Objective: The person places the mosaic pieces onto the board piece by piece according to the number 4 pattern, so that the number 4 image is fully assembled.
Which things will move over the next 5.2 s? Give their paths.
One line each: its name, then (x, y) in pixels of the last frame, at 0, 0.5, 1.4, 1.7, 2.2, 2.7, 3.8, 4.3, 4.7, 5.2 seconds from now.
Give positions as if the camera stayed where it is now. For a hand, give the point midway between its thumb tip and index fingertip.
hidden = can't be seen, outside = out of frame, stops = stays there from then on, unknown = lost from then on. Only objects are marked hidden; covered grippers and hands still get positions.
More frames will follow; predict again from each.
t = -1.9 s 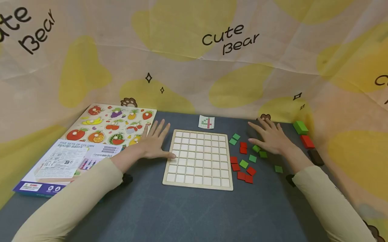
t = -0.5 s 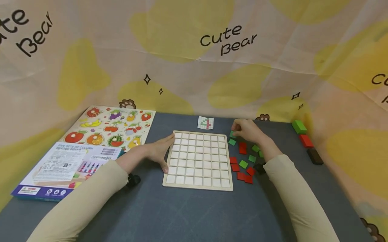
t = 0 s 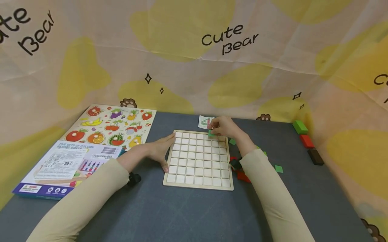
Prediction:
green square mosaic tile: (232, 142) (232, 142) (232, 142) (232, 142) (234, 140) (207, 138) (200, 142) stops
right hand: (208, 132) (206, 136) (229, 137) (230, 142) (231, 139) (205, 136) (206, 135) (240, 138) (254, 148) (255, 148)

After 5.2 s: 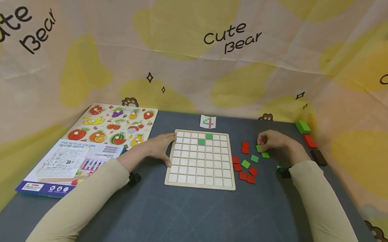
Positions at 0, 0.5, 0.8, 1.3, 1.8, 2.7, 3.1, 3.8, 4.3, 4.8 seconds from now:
green square mosaic tile: (259, 148) (223, 136) (197, 143) (193, 148) stops
green square mosaic tile: (266, 155) (266, 155) (266, 155) (266, 155) (266, 155) (263, 151) (233, 139) (185, 152) stops
right hand: (257, 148) (220, 137) (196, 141) (193, 147) (231, 141) (259, 150) (230, 138) (183, 150) (187, 151) (235, 149)

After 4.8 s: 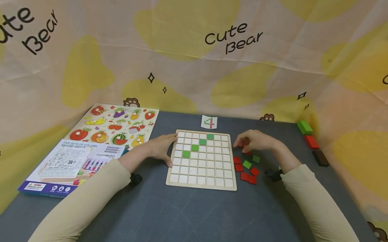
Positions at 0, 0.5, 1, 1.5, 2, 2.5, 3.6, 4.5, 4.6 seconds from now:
green square mosaic tile: (256, 159) (256, 159) (250, 156) (202, 153) (185, 162) stops
green square mosaic tile: (247, 165) (247, 165) (247, 165) (247, 165) (247, 165) hidden (250, 165) (196, 159) (195, 159)
right hand: (237, 150) (255, 160) (249, 157) (199, 151) (183, 159) (193, 153) (247, 166) (193, 157) (193, 158)

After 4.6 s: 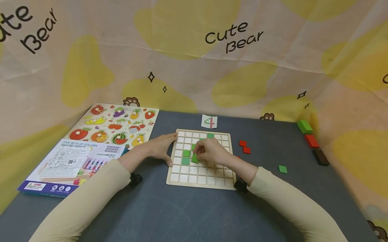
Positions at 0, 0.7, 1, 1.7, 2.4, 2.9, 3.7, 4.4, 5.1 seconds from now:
green square mosaic tile: (283, 169) (283, 169) (283, 169) (281, 168) (231, 153) (203, 160) stops
red square mosaic tile: (243, 143) (243, 143) (243, 143) (243, 143) (243, 143) (243, 143) (243, 143) (244, 141) (212, 138)
right hand: (193, 158) (210, 155) (251, 154) (279, 171) (230, 154) (201, 159) (231, 141) (242, 141) (210, 136)

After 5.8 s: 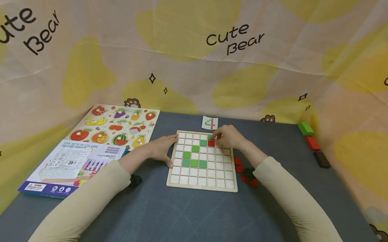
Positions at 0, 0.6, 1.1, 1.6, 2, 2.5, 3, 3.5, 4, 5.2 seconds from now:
red square mosaic tile: hidden (246, 151) (243, 146) (216, 145) (211, 149) stops
red square mosaic tile: (238, 161) (238, 161) (238, 161) (238, 161) (238, 161) (238, 161) (237, 161) (236, 151) (213, 153) (211, 157)
right hand: (212, 141) (242, 152) (241, 147) (215, 142) (210, 148) (223, 152) (236, 161) (234, 152) (211, 151) (236, 166)

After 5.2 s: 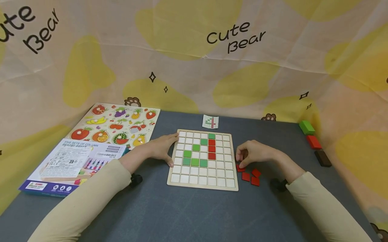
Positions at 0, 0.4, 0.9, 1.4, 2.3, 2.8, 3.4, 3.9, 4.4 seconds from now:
red square mosaic tile: (241, 168) (240, 167) (234, 159) (212, 162) stops
red square mosaic tile: (256, 173) (256, 173) (256, 173) (256, 173) (256, 173) (256, 173) (239, 156) (213, 171) (212, 172)
right hand: (236, 165) (238, 168) (230, 158) (211, 160) (229, 161) (255, 174) (237, 158) (210, 169) (215, 169)

